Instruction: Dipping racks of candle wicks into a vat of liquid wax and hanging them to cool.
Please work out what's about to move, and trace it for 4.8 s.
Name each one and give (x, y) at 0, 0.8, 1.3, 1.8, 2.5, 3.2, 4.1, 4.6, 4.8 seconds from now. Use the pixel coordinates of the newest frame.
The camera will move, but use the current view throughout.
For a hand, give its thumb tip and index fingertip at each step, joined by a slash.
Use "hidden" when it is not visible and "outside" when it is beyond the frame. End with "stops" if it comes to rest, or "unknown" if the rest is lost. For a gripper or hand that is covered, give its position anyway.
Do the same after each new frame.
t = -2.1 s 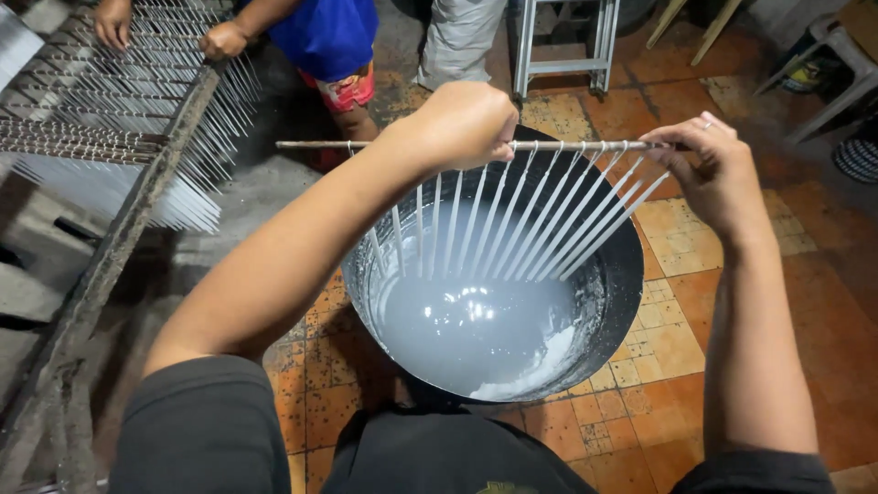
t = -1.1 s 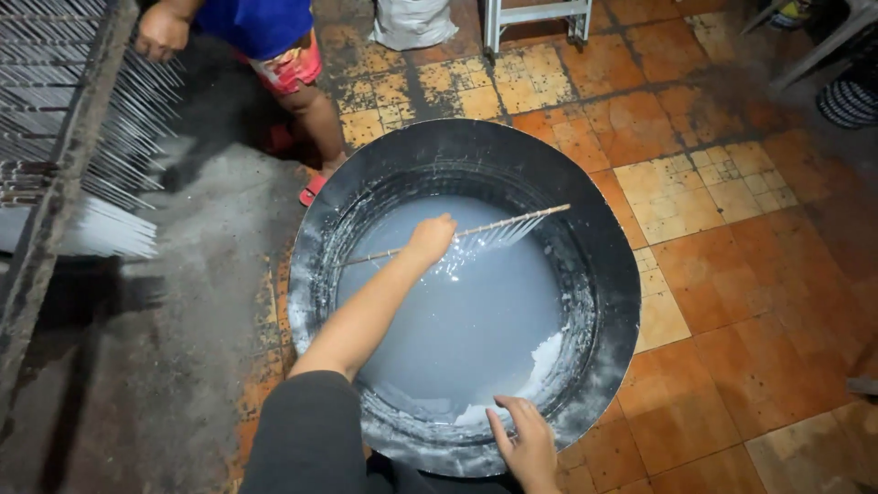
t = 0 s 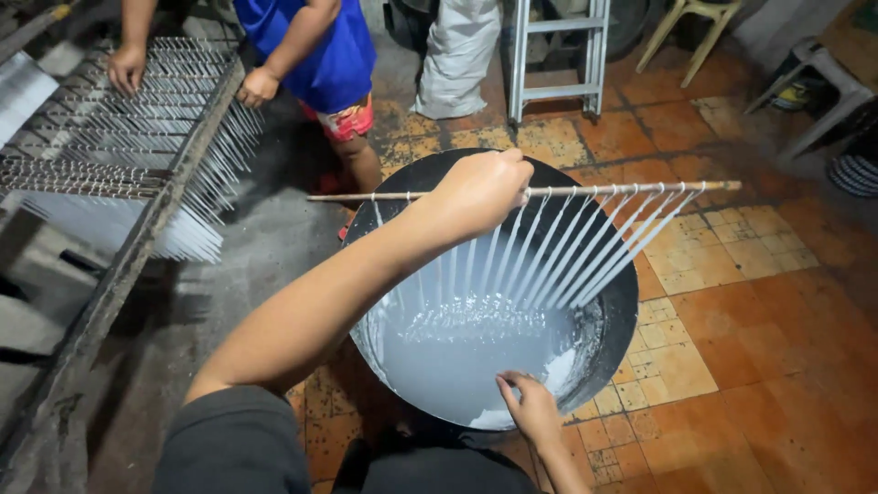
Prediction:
wooden rod with hanging white candles: (519, 233) (494, 308) (469, 310) (465, 305) (461, 299) (468, 304) stops
left hand: (523, 193)/(512, 197) (483, 300)/(474, 290) (445, 307)/(446, 289) (435, 299)/(430, 293) (428, 290)/(424, 288) (437, 295)/(432, 293) stops
right hand: (499, 380)/(498, 378) (543, 304)/(542, 293) (524, 311)/(524, 304) (520, 309)/(521, 298) (520, 308)/(518, 292) (506, 311)/(506, 297) (514, 306)/(516, 296) stops

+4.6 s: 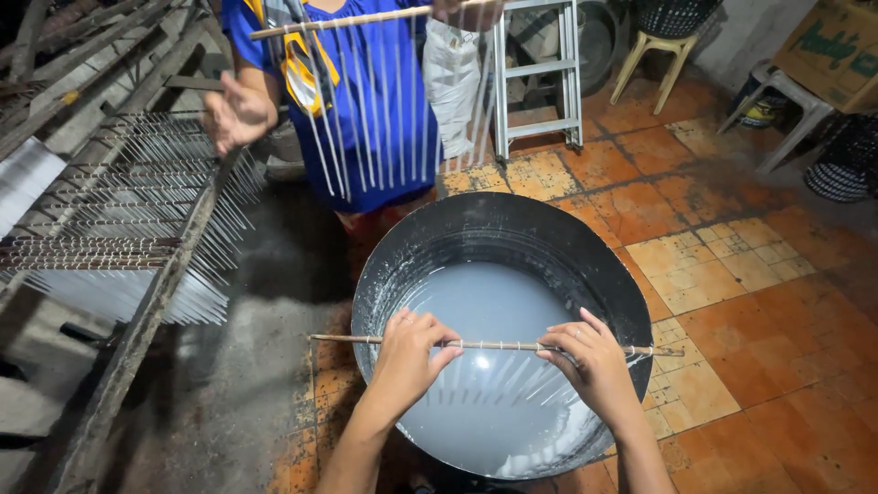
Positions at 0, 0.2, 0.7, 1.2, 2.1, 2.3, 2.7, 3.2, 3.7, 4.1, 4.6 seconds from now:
wooden rod with hanging white candles: (494, 355) (493, 356) (493, 354) (495, 351) (516, 350) (515, 354) (516, 354) (506, 338) (491, 314) (486, 363) (493, 354)
left hand: (462, 351)/(458, 344) (460, 350)/(457, 346) (461, 349)/(459, 341) (459, 349)/(460, 333) (501, 345)/(496, 336) (505, 351)/(495, 339) (508, 347)/(499, 340) (496, 325)/(490, 324) (477, 323)/(479, 322) (472, 380)/(480, 377) (473, 365)/(480, 366)
right hand: (538, 355)/(540, 346) (538, 355)/(540, 345) (538, 353)/(541, 345) (542, 349)/(543, 340) (551, 350)/(554, 336) (551, 351)/(553, 339) (615, 351)/(618, 325) (518, 427)/(516, 427) (518, 419)/(523, 426) (517, 414)/(524, 422) (515, 424)/(522, 429)

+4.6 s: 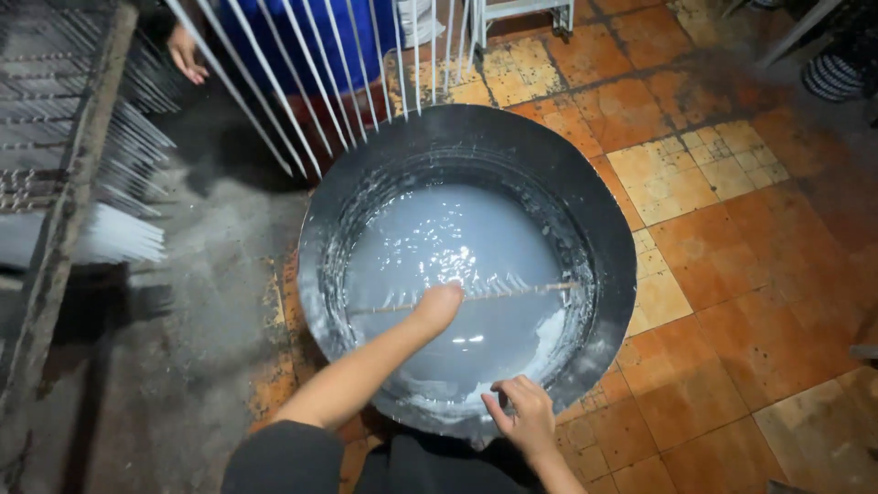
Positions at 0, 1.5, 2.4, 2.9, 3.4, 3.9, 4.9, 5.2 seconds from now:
wooden rod with hanging white candles: (464, 292) hidden hidden (486, 203) (452, 210) (452, 252) (449, 300) (457, 302)
right hand: (484, 393)/(492, 395) (469, 461)/(495, 457) (466, 456)/(504, 455) (466, 454)/(504, 453) (465, 457)/(501, 451) (463, 448)/(496, 441) (463, 439)/(493, 443) (463, 448)/(497, 443)

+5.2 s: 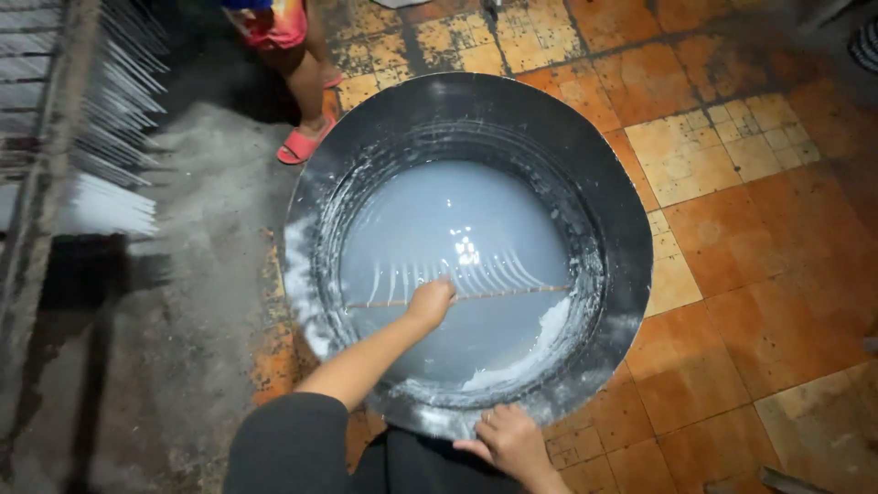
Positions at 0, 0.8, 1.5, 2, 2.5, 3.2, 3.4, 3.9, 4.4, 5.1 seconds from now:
wooden rod with hanging white candles: (456, 285) (476, 332) (465, 304) (485, 308) (466, 248) (451, 232) (447, 237) (453, 247) (456, 255) (439, 260)
left hand: (453, 298)/(444, 301) (486, 292)/(475, 279) (497, 263)/(493, 240) (527, 215)/(489, 208) (511, 162)/(470, 155) (475, 166)/(453, 162) (460, 191)/(445, 192) (441, 243)/(434, 248) (440, 253)/(433, 259) (487, 187)/(454, 183)
right hand: (453, 444)/(489, 440) (573, 307)/(575, 286) (610, 241)/(625, 217) (693, 261)/(748, 200) (479, 401)/(476, 378) (477, 399)/(478, 386) (477, 400)/(480, 390) stops

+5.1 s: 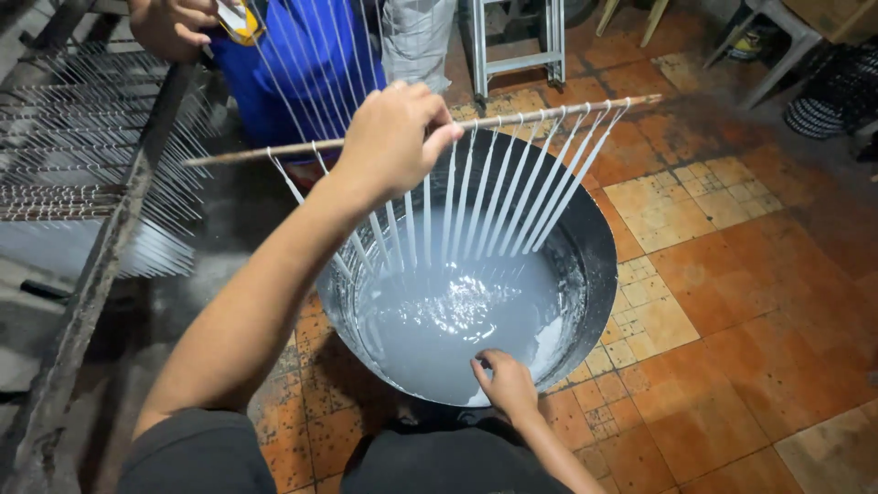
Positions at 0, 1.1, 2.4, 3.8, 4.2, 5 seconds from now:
wooden rod with hanging white candles: (439, 185) (453, 173) (452, 271) (441, 242) (433, 235) (453, 244)
left hand: (465, 131)/(447, 135) (469, 117)/(448, 120) (453, 268)/(448, 274) (456, 183)/(443, 184) (476, 165)/(451, 175) (489, 168)/(462, 180)
right hand: (474, 362)/(476, 362) (478, 356)/(478, 361) (480, 360)/(495, 384) (578, 180)/(575, 159) (618, 191)/(646, 153) (476, 367)/(480, 364)

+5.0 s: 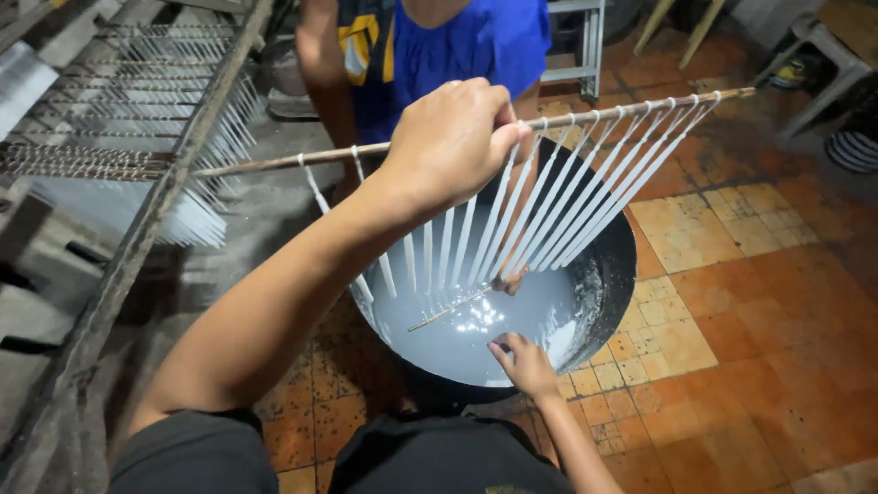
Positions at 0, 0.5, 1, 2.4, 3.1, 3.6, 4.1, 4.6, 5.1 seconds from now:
wooden rod with hanging white candles: (487, 199) (515, 234) (500, 251) (499, 172) (505, 136) (502, 147) (508, 157) (497, 203) (481, 242)
left hand: (527, 128)/(501, 140) (530, 199)/(511, 198) (506, 235)/(493, 234) (523, 122)/(500, 130) (549, 25)/(520, 31) (547, 44)/(524, 48) (535, 82)/(508, 86) (499, 171)/(487, 173) (477, 235)/(472, 240)
right hand: (491, 346)/(495, 346) (483, 367)/(495, 359) (475, 393)/(496, 376) (474, 395)/(515, 387) (477, 391)/(503, 381) (477, 389)/(500, 378) (474, 393)/(503, 382) (471, 394)/(516, 384) (472, 392)/(513, 382)

